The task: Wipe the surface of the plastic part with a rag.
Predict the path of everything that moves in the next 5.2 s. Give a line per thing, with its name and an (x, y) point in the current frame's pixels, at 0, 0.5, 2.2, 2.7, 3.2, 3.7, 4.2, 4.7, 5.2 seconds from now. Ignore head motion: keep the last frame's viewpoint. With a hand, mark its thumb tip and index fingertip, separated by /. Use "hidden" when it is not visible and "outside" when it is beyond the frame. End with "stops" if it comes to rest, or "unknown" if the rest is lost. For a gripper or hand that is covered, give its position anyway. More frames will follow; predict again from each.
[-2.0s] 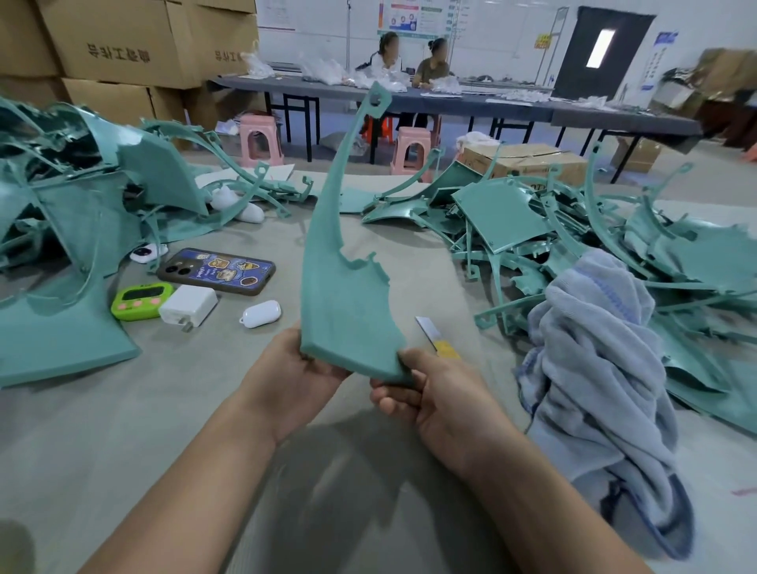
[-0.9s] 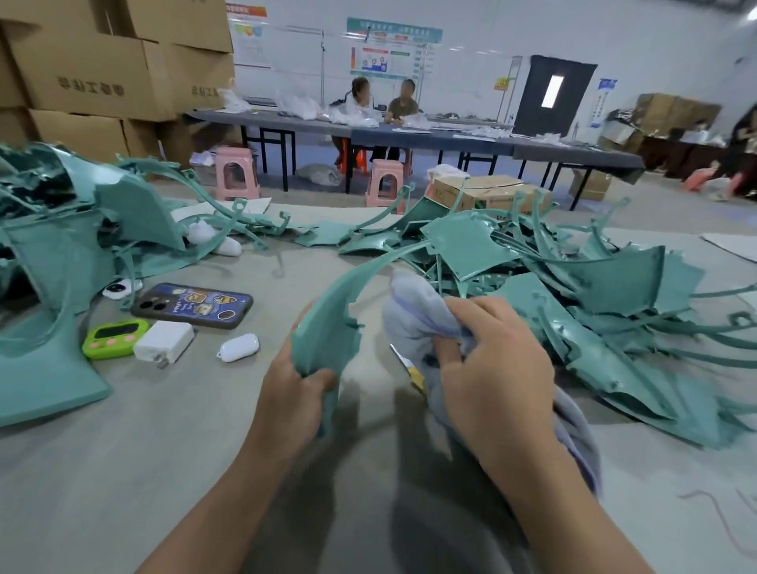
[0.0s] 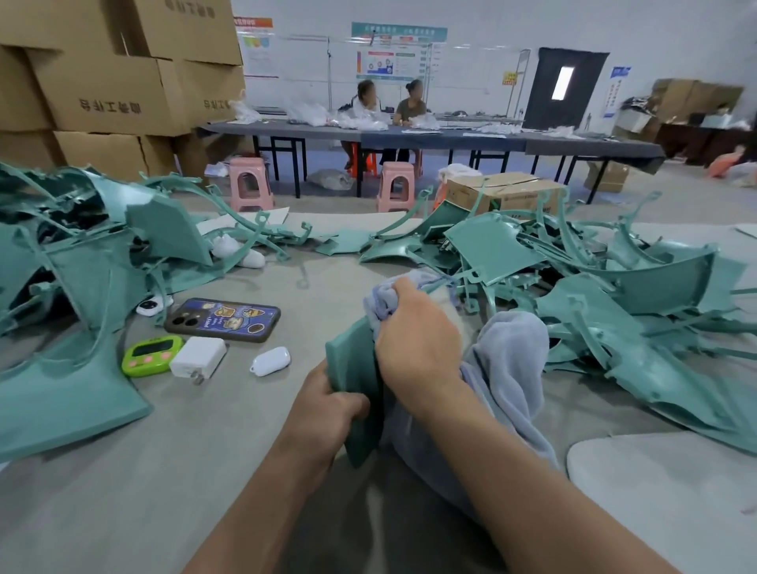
green plastic part with curved arm: (355, 373) (360, 365) hidden (336, 365) (327, 369) (374, 388) (363, 389) (368, 400) (473, 336)
light blue-grey rag: (485, 385) (459, 403) (478, 411) (482, 413) (492, 411) (475, 423) (515, 395) (456, 413) (456, 413)
right hand: (388, 310)/(390, 304) (404, 277)/(410, 290) (330, 426)/(346, 425) (339, 429)/(353, 435) (336, 444)/(348, 443) (453, 309)/(452, 300) (402, 372)/(413, 380) (399, 377)/(405, 331) (487, 365)/(477, 350)

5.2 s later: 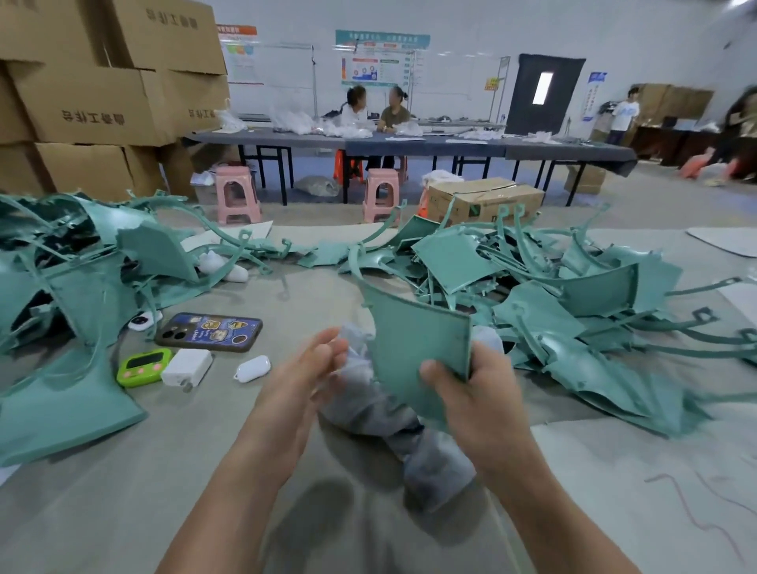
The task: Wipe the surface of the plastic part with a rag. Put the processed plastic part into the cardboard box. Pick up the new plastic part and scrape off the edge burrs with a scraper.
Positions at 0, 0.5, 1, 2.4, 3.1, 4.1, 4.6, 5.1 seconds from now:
green plastic part with curved arm: (416, 343) (720, 564) outside hidden hidden hidden hidden hidden
green plastic part with curved arm: (453, 259) (453, 259) (453, 259) (453, 259) (453, 259) (449, 241) (428, 275) (424, 239)
left hand: (327, 346)/(342, 333) (683, 544)/(721, 531) outside (350, 349)/(338, 322) (317, 336)/(301, 322) (325, 352)/(323, 342) (327, 347)/(330, 342) (333, 343)/(338, 338)
right hand: (429, 366)/(419, 355) (750, 571)/(697, 548) outside (464, 333)/(469, 353) (452, 294)/(458, 300) (464, 264)/(471, 276) (437, 314)/(425, 323) (424, 296)/(418, 310)

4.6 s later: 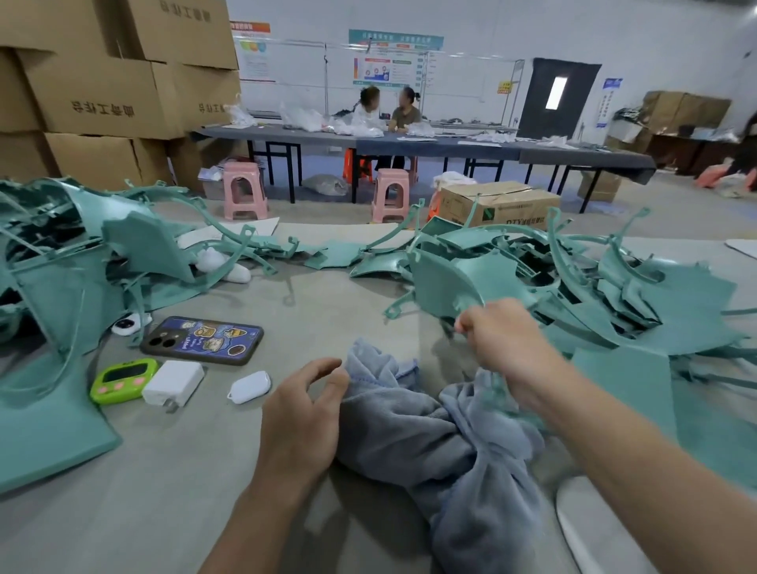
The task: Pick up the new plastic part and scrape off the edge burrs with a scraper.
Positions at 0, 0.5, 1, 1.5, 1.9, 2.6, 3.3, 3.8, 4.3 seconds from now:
light blue-grey rag: (438, 444) (438, 444) (412, 438) (499, 331) (492, 347) (520, 351) stops
green plastic part with curved arm: (455, 284) (456, 242) (273, 360) (283, 342) (315, 364) (343, 388) (372, 398) (367, 368) (368, 382)
yellow-handled scraper blade: hidden hidden hidden (458, 405) (458, 405) (435, 367) (481, 349) (494, 338) (449, 360)
left hand: (337, 368)/(340, 361) (345, 364)/(350, 359) (274, 358)/(284, 361) (285, 362)/(285, 371) (301, 369)/(311, 385) (309, 389)/(320, 411) (302, 385)/(303, 338) (342, 386)/(347, 367) (354, 392)/(369, 372)
right hand: (469, 332)/(454, 343) (459, 313)/(453, 330) (410, 415)/(408, 370) (566, 298)/(558, 289) (482, 356)/(465, 344) (439, 393)/(444, 404) (471, 362)/(460, 369) (486, 358)/(486, 376) (462, 369)/(467, 397)

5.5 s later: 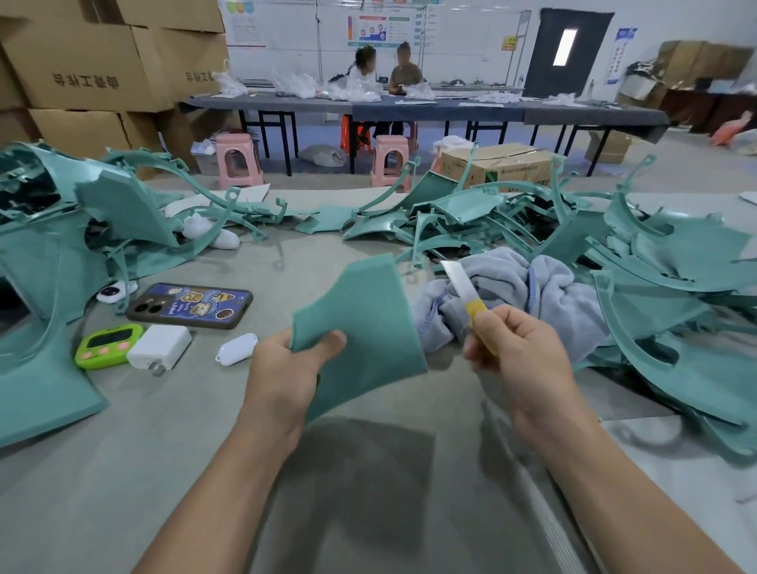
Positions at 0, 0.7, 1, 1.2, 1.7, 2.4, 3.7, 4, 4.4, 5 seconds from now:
green plastic part with curved arm: (361, 331) (410, 352) (372, 325) (373, 327) (379, 325) (377, 332) (404, 380) (367, 374) (328, 358) (336, 367)
yellow-handled scraper blade: (470, 298) (449, 310) (432, 317) (425, 312) (444, 311) (443, 309) (463, 309) (423, 316) (386, 375) (423, 321)
left hand: (342, 337)/(343, 334) (406, 417)/(410, 329) (361, 337)/(367, 336) (359, 341)/(364, 347) (358, 341)/(355, 365) (358, 346)/(361, 338) (364, 359)/(380, 364) (327, 345)/(343, 365) (303, 341)/(326, 343) (314, 344)/(338, 363)
right hand: (473, 317)/(474, 337) (450, 329)/(438, 332) (441, 331)/(435, 352) (433, 329)/(434, 357) (450, 322)/(446, 352) (449, 328)/(442, 349) (457, 327)/(454, 342) (431, 337)/(427, 333) (399, 383)/(396, 377) (422, 344)/(420, 343)

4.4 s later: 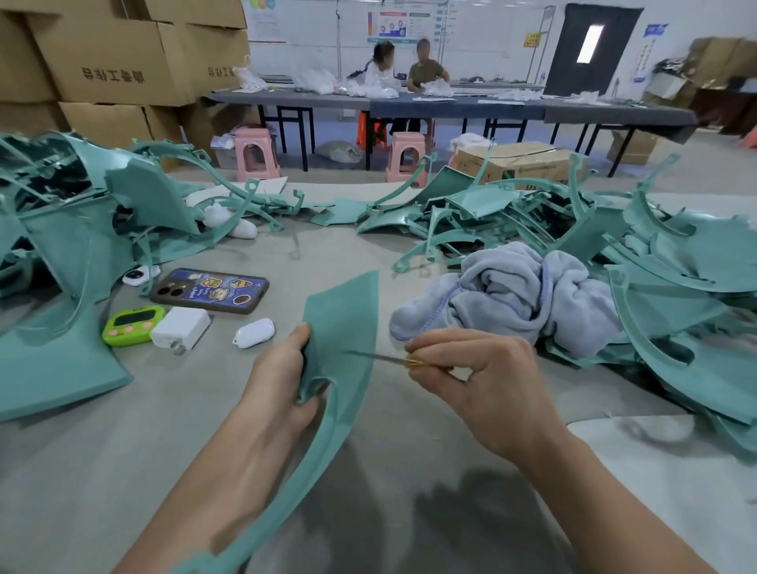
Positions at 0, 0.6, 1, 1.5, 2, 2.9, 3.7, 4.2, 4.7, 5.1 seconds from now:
green plastic part with curved arm: (341, 343) (348, 351) (351, 352) (347, 354) (347, 355) (345, 349) (336, 349) (298, 296) (336, 294) (377, 330)
yellow-handled scraper blade: (396, 360) (434, 308) (426, 307) (422, 305) (355, 411) (369, 390) (387, 356) (395, 361) (461, 331) (473, 299)
left hand: (317, 326)/(339, 329) (328, 328)/(350, 347) (332, 326)/(351, 346) (325, 323)/(344, 343) (323, 327)/(344, 346) (319, 327)/(339, 344) (312, 325)/(323, 345) (260, 306)/(271, 300) (297, 319)/(275, 289) (343, 345)/(350, 313)
right hand: (409, 368)/(406, 361) (432, 331)/(431, 329) (428, 327)/(425, 339) (425, 330)/(425, 348) (368, 427)/(370, 427) (377, 406)/(379, 408) (390, 379)/(395, 384) (406, 380)/(384, 396) (472, 341)/(462, 329) (484, 312)/(477, 305)

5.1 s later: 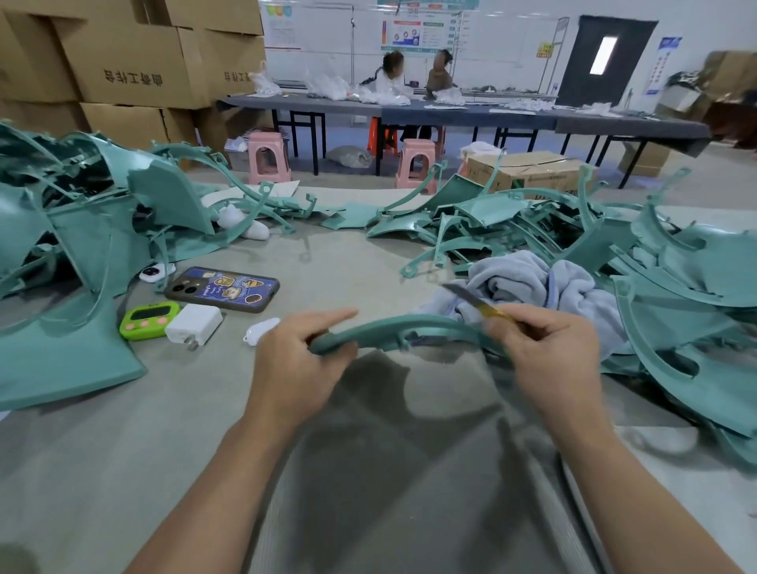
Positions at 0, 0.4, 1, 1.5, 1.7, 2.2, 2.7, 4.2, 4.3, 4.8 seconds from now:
green plastic part with curved arm: (384, 331) (376, 329) (379, 330) (379, 330) (381, 329) (379, 329) (384, 329) (350, 377) (348, 378) (343, 381)
yellow-handled scraper blade: (479, 304) (409, 324) (419, 332) (427, 321) (433, 323) (459, 319) (464, 311) (431, 332) (461, 317) (433, 339)
left hand: (351, 346)/(358, 314) (348, 347)/(369, 316) (351, 346)/(370, 324) (349, 345)/(369, 326) (351, 344)/(369, 326) (354, 342)/(369, 316) (356, 342)/(375, 319) (332, 360)/(339, 349) (329, 363)/(338, 353) (328, 368)/(335, 364)
right hand: (489, 318)/(483, 311) (422, 346)/(434, 379) (431, 344)/(452, 377) (439, 338)/(452, 369) (445, 334)/(460, 365) (469, 324)/(488, 358) (477, 320)/(495, 358) (451, 344)/(467, 364) (481, 327)/(493, 356) (453, 345)/(467, 365)

